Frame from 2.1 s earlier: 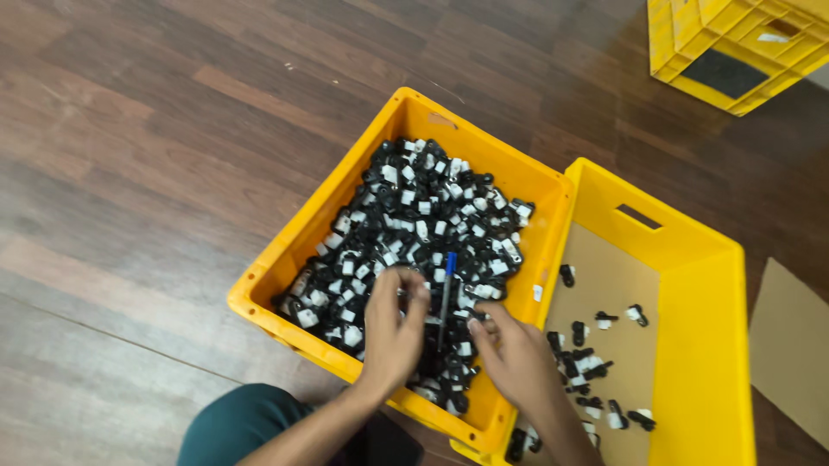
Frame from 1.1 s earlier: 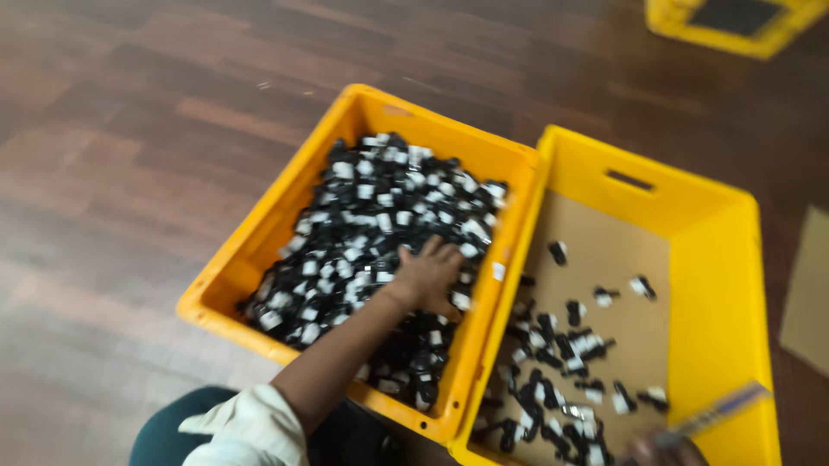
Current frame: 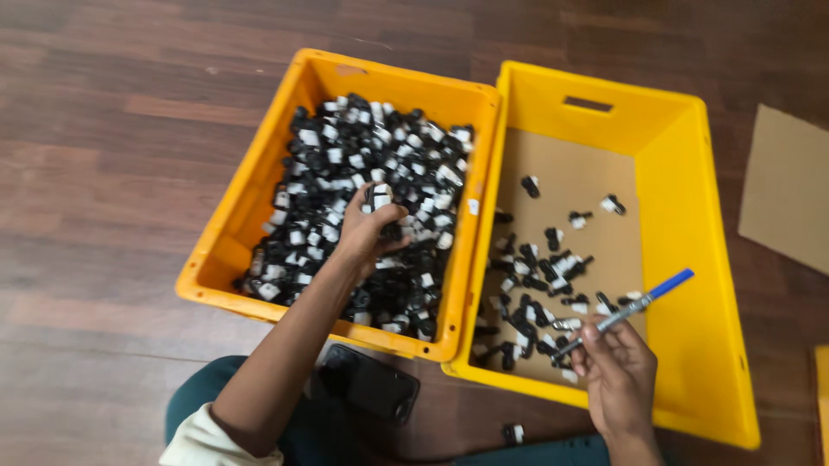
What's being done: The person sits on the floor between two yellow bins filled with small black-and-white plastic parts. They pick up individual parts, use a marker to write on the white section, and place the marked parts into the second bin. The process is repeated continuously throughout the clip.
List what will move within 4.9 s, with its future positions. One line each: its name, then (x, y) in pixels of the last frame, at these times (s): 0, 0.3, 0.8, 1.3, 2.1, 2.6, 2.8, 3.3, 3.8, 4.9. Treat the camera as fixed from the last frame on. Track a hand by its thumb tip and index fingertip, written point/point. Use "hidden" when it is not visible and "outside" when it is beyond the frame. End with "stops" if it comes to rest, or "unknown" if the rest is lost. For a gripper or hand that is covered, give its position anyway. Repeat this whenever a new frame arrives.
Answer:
marker pen with blue cap: (624, 313) (604, 304) (473, 317) (463, 332) (513, 319) (497, 326) (505, 322) (495, 356) (478, 348) (493, 329)
handful of black-and-white plastic parts: (383, 211) (425, 274) (428, 283) (426, 298) (437, 336) (445, 350) (440, 352) (435, 353) (435, 354) (442, 367)
black-and-white plastic part: hidden hidden hidden (448, 356) (488, 320) (474, 327) (458, 317) (453, 315) (455, 317) (469, 325)
left hand: (405, 216)/(389, 187) (440, 290)/(433, 244) (400, 252)/(440, 261) (406, 271)/(432, 268) (443, 304)/(444, 320) (475, 348)/(482, 347) (461, 331)/(473, 333) (448, 323)/(469, 327) (450, 323)/(470, 330) (459, 329)/(481, 333)
right hand: (589, 332)/(588, 324) (575, 328)/(569, 315) (463, 326)/(470, 307) (461, 347)/(462, 330) (505, 329)/(508, 311) (478, 338)/(489, 315) (501, 329)/(502, 308) (481, 356)/(494, 334) (469, 348)/(480, 330) (474, 349)/(493, 307)

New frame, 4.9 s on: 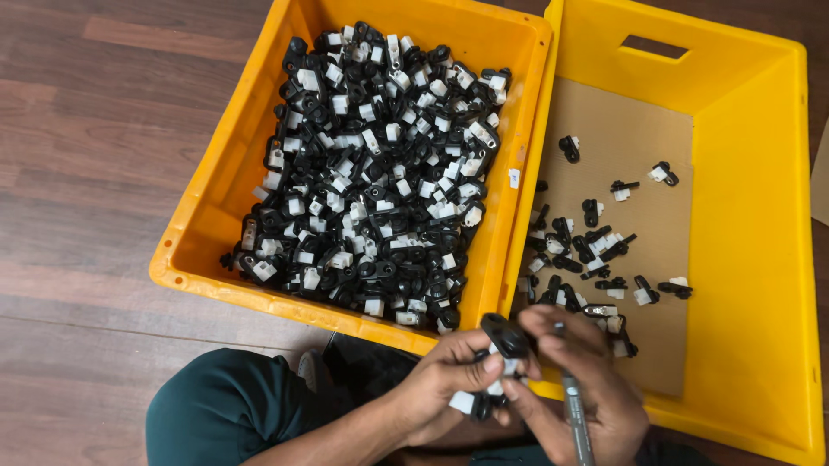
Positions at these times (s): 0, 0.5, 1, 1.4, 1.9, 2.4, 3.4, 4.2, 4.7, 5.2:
marker pen with blue cap: (576, 418) (602, 420) (562, 426) (563, 423) (587, 415) (544, 430) (570, 423) (553, 432) (552, 430) (555, 419)
black-and-white plastic part: (505, 343) (516, 385) (490, 346) (497, 352) (519, 343) (553, 313) hidden hidden hidden hidden
black-and-white plastic part: hidden hidden hidden hidden hidden (491, 376) (486, 341) (483, 334) (485, 335) (502, 354)
left hand: (498, 357)/(522, 358) (485, 331)/(514, 377) (485, 326)/(502, 368) (492, 334)/(510, 383) (485, 324)/(516, 374) (463, 322)/(493, 311) (492, 361)/(505, 355) (491, 354)/(507, 352) (492, 356)/(507, 353) (498, 367)/(518, 374)
right hand: (516, 383)/(548, 339) (552, 378)/(554, 333) (530, 378)/(547, 353) (517, 374)/(534, 351) (530, 352)/(546, 319) (484, 395)/(490, 356) (519, 380)/(538, 348) (506, 375)/(521, 358) (509, 383)/(522, 360) (498, 381)/(526, 339)

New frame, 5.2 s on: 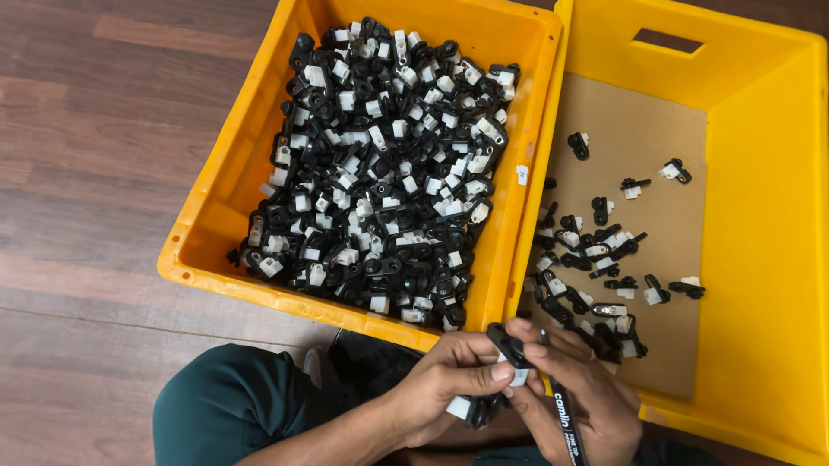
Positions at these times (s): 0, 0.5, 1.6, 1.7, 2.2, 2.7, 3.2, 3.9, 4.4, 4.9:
marker pen with blue cap: (565, 419) (590, 422) (581, 417) (577, 419) (517, 440) (593, 424) (581, 433) (564, 424) (584, 429) (615, 423)
handful of black-and-white plastic parts: (471, 406) (469, 412) (469, 398) (469, 397) (457, 371) (476, 374) (487, 371) (471, 363) (483, 370) (485, 390)
black-and-white plastic part: (512, 353) (515, 377) (509, 355) (511, 354) hidden hidden hidden hidden hidden hidden
black-and-white plastic part: hidden hidden hidden hidden hidden (521, 344) (490, 325) (494, 331) (497, 331) (533, 372)
left hand: (508, 367)/(527, 374) (506, 362)/(520, 390) (501, 338)/(514, 381) (488, 324)/(510, 375) (441, 289)/(490, 332) (515, 365)/(523, 370) (496, 346)/(509, 340) (504, 353)/(517, 354) (504, 354)/(518, 351) (497, 344)/(525, 377)
right hand: (508, 380)/(536, 339) (535, 369)/(519, 333) (533, 367)/(544, 329) (526, 362)/(542, 326) (459, 404)/(480, 374) (537, 364)/(544, 349) (548, 376)/(560, 345) (517, 379)/(534, 353) (532, 379)/(547, 352) (540, 389)/(549, 339)

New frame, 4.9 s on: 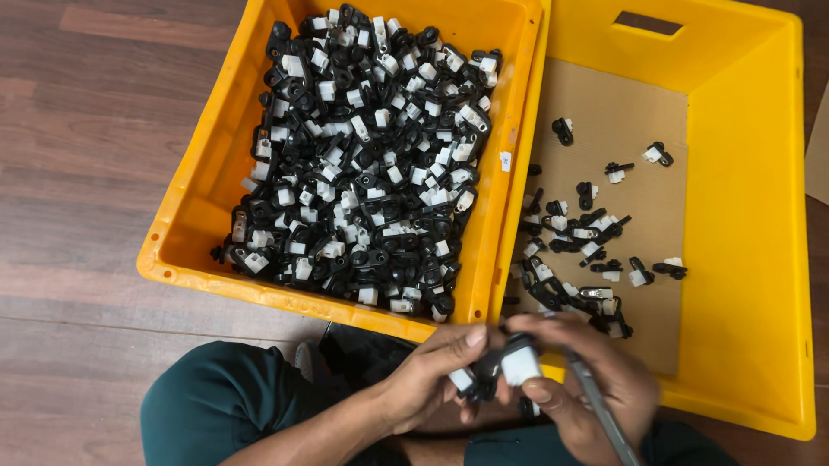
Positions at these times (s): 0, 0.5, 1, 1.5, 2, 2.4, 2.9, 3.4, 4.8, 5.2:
marker pen with blue cap: (601, 410) (555, 414) (547, 409) (573, 406) (521, 421) (547, 417) (593, 407) (566, 419) (578, 408) (599, 408)
handful of black-and-white plastic parts: (471, 381) (461, 371) (461, 375) (465, 383) (468, 356) hidden hidden hidden hidden hidden
black-and-white plastic part: (518, 361) (482, 340) (484, 342) (494, 349) (580, 281) stops
black-and-white plastic part: hidden hidden hidden hidden hidden (481, 350) (509, 339) (477, 320) (493, 327) (510, 386)
black-and-white plastic part: hidden hidden hidden hidden hidden hidden (479, 393) (477, 372) (484, 375) (475, 390)
left hand: (483, 334)/(512, 365) (476, 312)/(492, 360) (480, 315)/(495, 362) (482, 319)/(504, 367) (435, 287)/(500, 312) (460, 308)/(492, 328) (504, 359)/(512, 362) (487, 339)/(504, 335) (491, 341)/(508, 344) (479, 329)/(511, 380)
right hand: (526, 378)/(535, 327) (517, 367)/(531, 344) (502, 364)/(518, 341) (523, 359)/(531, 324) (467, 382)/(489, 346) (488, 366)/(506, 341) (531, 350)/(537, 337) (534, 362)/(552, 332) (515, 362)/(540, 330) (532, 369)/(529, 329)

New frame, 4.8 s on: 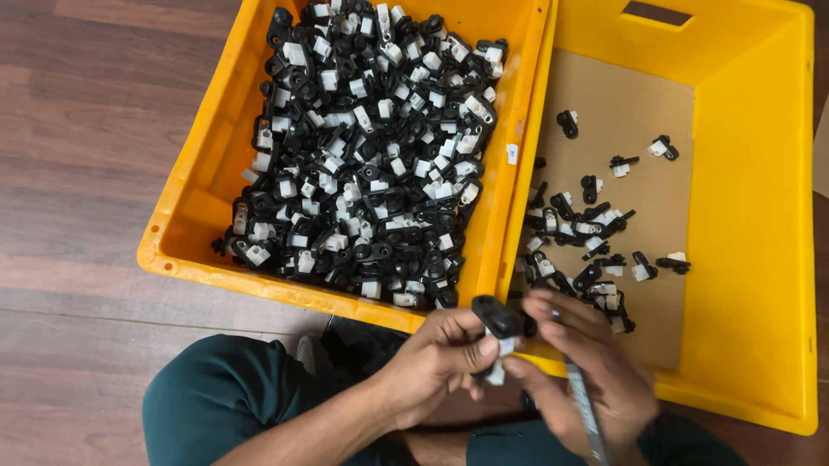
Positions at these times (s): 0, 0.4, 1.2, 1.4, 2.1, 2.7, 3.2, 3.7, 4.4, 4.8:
marker pen with blue cap: (586, 408) (608, 408) (575, 415) (622, 406) (557, 408) (607, 405) (591, 407) (562, 411) (555, 414) (562, 415)
black-and-white plastic part: (499, 324) (517, 385) (494, 344) (498, 355) hidden hidden hidden hidden hidden hidden
black-and-white plastic part: (490, 373) (480, 388) (468, 377) (470, 388) (489, 340) (522, 340) (509, 346) (480, 313) stops
left hand: (496, 339)/(513, 341) (485, 326)/(516, 378) (494, 322)/(506, 360) (499, 330)/(503, 366) (459, 292)/(507, 299) (507, 360)/(517, 356) (507, 365)/(517, 366) (487, 332)/(503, 331) (496, 331)/(501, 343) (491, 335)/(501, 342)
right hand: (521, 360)/(548, 328) (540, 368)/(536, 327) (523, 360)/(530, 334) (572, 354)/(577, 319) (500, 364)/(508, 337) (540, 356)/(558, 327) (527, 354)/(544, 334) (516, 360)/(532, 333) (505, 358)/(518, 336) (515, 366)/(529, 339)

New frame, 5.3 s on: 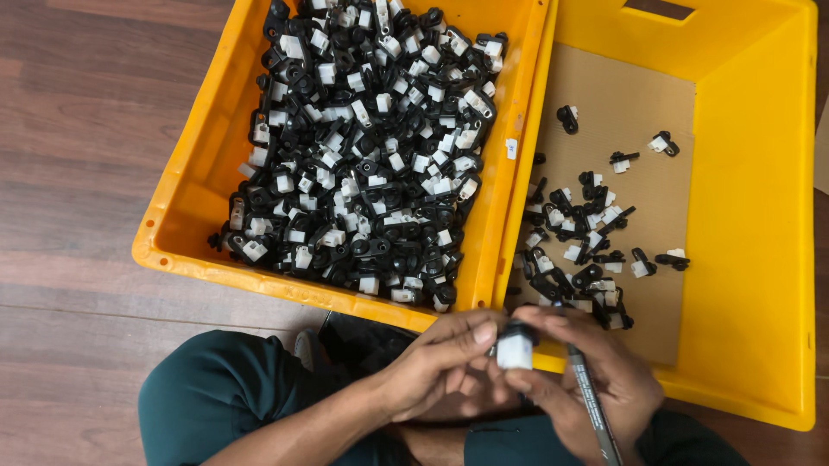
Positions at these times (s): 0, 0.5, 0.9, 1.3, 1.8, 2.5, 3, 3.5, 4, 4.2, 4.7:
marker pen with blue cap: (593, 408) (589, 417) (560, 409) (559, 411) (589, 395) (761, 394) (759, 401) (746, 397) (700, 367) (648, 393) (565, 397)
black-and-white plastic part: (513, 348) (481, 324) (486, 329) (485, 334) (509, 342) hidden hidden hidden hidden hidden hidden
handful of black-and-white plastic parts: hidden hidden hidden hidden hidden hidden hidden hidden (324, 208) (409, 279) (448, 334)
left hand: (487, 331)/(516, 354) (475, 321)/(467, 366) (479, 326)/(471, 373) (481, 332)/(501, 362) (501, 339)/(485, 382) (386, 293)/(386, 234) (342, 278)/(372, 229) (349, 252)/(380, 229) (357, 219)/(351, 172) (417, 289)/(409, 220) (442, 357)/(441, 289)
right hand: (517, 366)/(541, 317) (539, 348)/(547, 316) (515, 361)/(529, 330) (515, 361)/(526, 331) (536, 353)/(540, 317) (726, 307)/(754, 294) (729, 306)/(755, 289) (715, 306)/(734, 286) (664, 293)/(676, 272) (594, 310)/(587, 277) (498, 348)/(506, 309)

